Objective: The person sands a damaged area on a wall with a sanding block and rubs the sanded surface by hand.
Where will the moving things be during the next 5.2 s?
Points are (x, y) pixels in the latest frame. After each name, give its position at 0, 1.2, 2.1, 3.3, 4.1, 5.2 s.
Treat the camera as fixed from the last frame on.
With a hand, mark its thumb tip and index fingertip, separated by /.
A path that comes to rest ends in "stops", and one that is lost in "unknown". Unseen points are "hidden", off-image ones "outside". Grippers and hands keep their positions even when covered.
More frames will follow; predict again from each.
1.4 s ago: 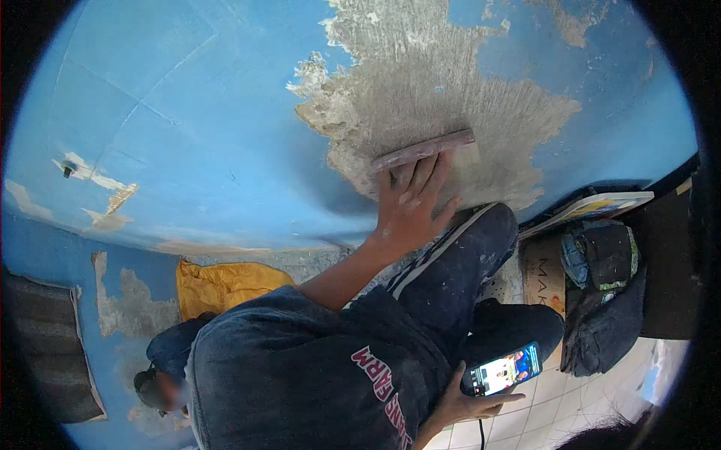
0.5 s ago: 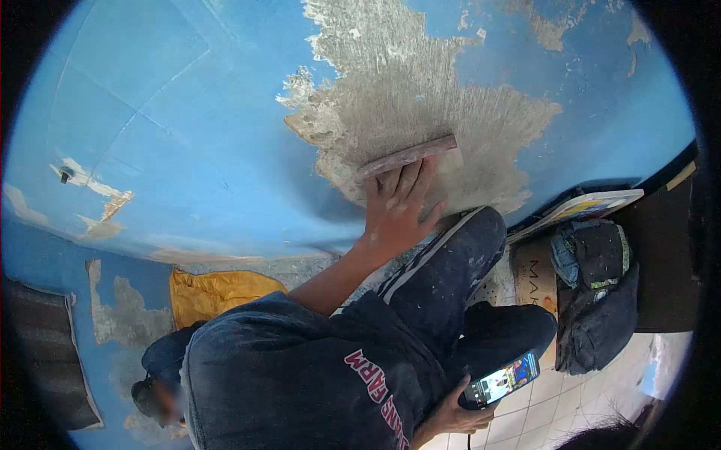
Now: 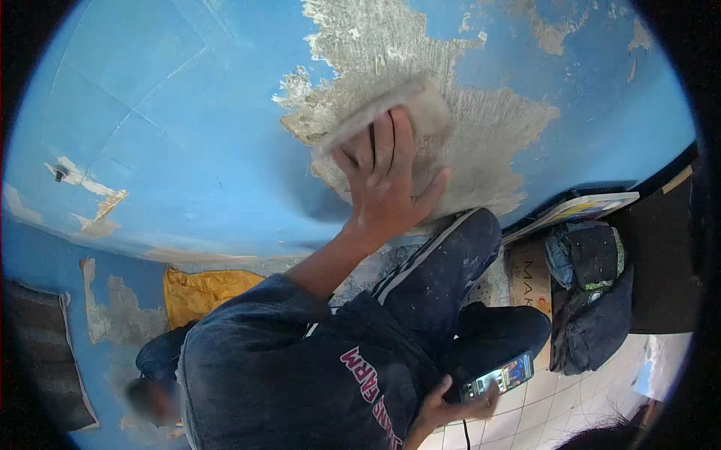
folded sandpaper sanding pad: (389, 121) (414, 171) (404, 152) (370, 92) (399, 148) (394, 143)
left hand: (445, 178)/(395, 118) (438, 218)/(424, 169) (442, 196)/(410, 142) (455, 151)/(386, 92) (446, 184)/(406, 136) (446, 183)/(401, 134)
right hand: (455, 375)/(493, 381) (401, 323)/(414, 343) (493, 385)/(484, 382) (393, 328)/(402, 342) (440, 343)/(429, 350) (425, 348)/(428, 350)

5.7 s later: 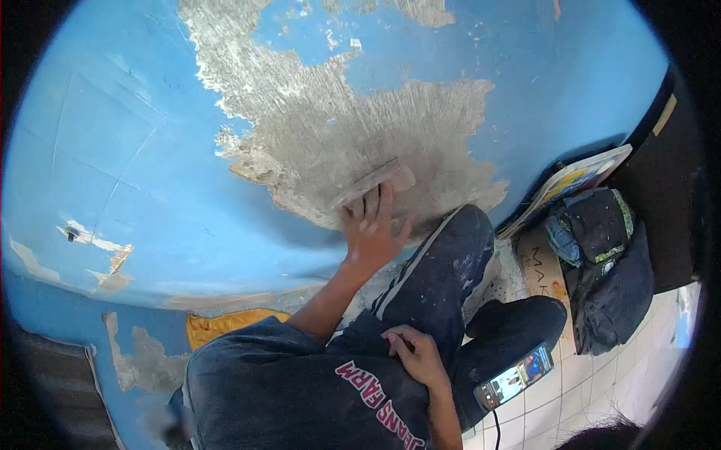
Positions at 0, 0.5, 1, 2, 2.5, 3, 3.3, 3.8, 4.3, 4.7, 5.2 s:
folded sandpaper sanding pad: (374, 186) (379, 179) (381, 180) (375, 163) (370, 158) (366, 153) (363, 150) (348, 152) (385, 160) (310, 149) (314, 153)
left hand: (407, 219)/(370, 176) (417, 220)/(380, 173) (424, 222)/(387, 172) (427, 200)/(374, 153) (422, 199)/(375, 150) unknown

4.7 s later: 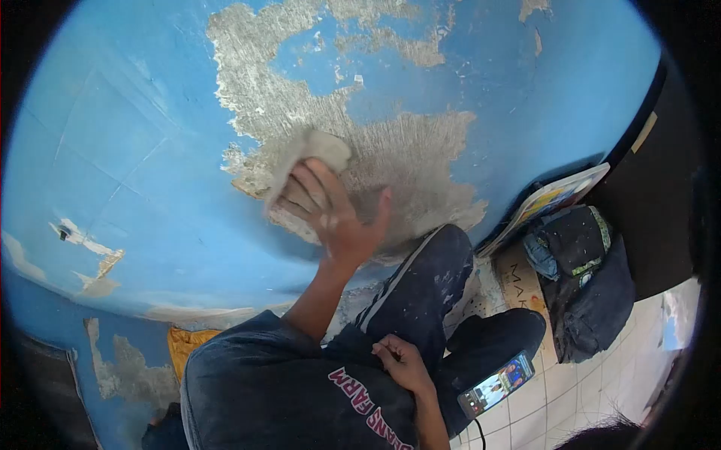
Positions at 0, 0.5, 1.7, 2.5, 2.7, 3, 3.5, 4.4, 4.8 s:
folded sandpaper sanding pad: (306, 169) (310, 173) (326, 188) (356, 191) (311, 171) (352, 190) (342, 190) (357, 199) (350, 185)
left hand: (382, 189)/(307, 163) (384, 191)/(309, 164) (394, 224)/(335, 177) (397, 217)/(348, 178) (389, 206)/(326, 165) (398, 225)/(358, 178) (398, 226)/(350, 181) (403, 231)/(359, 188) (396, 214)/(345, 176)

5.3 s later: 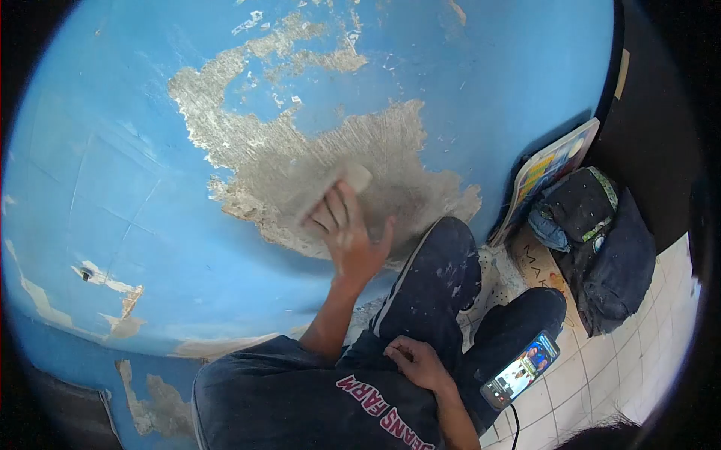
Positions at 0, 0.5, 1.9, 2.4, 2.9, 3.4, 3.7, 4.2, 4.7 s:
folded sandpaper sanding pad: (333, 192) (323, 194) (289, 183) (307, 185) (310, 188) (312, 191) (290, 181) (290, 189) (317, 193)
left hand: (389, 217)/(328, 185) (382, 213)/(318, 187) (368, 199)/(283, 183) (380, 210)/(301, 185) unknown

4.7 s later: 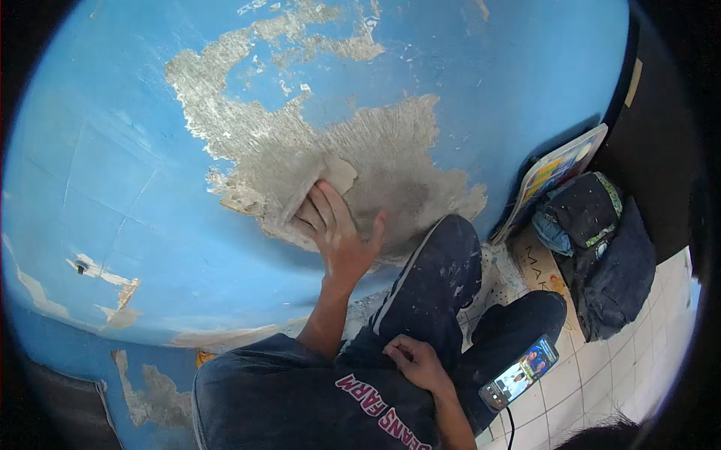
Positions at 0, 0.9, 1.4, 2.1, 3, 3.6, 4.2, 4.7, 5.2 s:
folded sandpaper sanding pad: (321, 187) (335, 188) (355, 187) (343, 159) (295, 168) (315, 196) (304, 195) (311, 193) (289, 188)
left hand: (381, 211)/(313, 185) (389, 215)/(322, 187) (388, 211)/(359, 180) (367, 166)/(340, 146) (363, 183)/(291, 160) (367, 210)/(305, 184) (372, 215)/(311, 185) (376, 215)/(317, 184) (364, 209)/(300, 181)

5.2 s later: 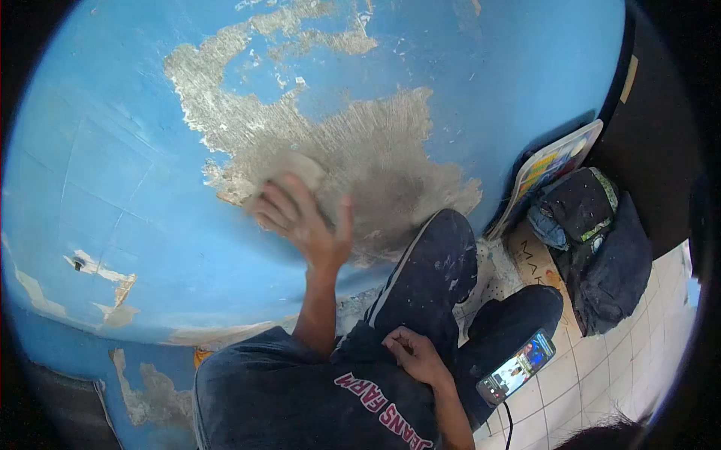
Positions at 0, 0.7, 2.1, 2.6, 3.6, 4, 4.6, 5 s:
folded sandpaper sanding pad: (284, 181) (292, 170) (290, 164) (273, 162) (298, 168) (279, 162) (302, 173) (286, 166)
left hand: (358, 202)/(294, 174) (361, 185)/(289, 165) (370, 181)/(290, 159) (362, 172)/(273, 156) (369, 186)/(296, 163) (368, 188)/(294, 160) (371, 194)/(298, 169) (363, 184)/(285, 164)

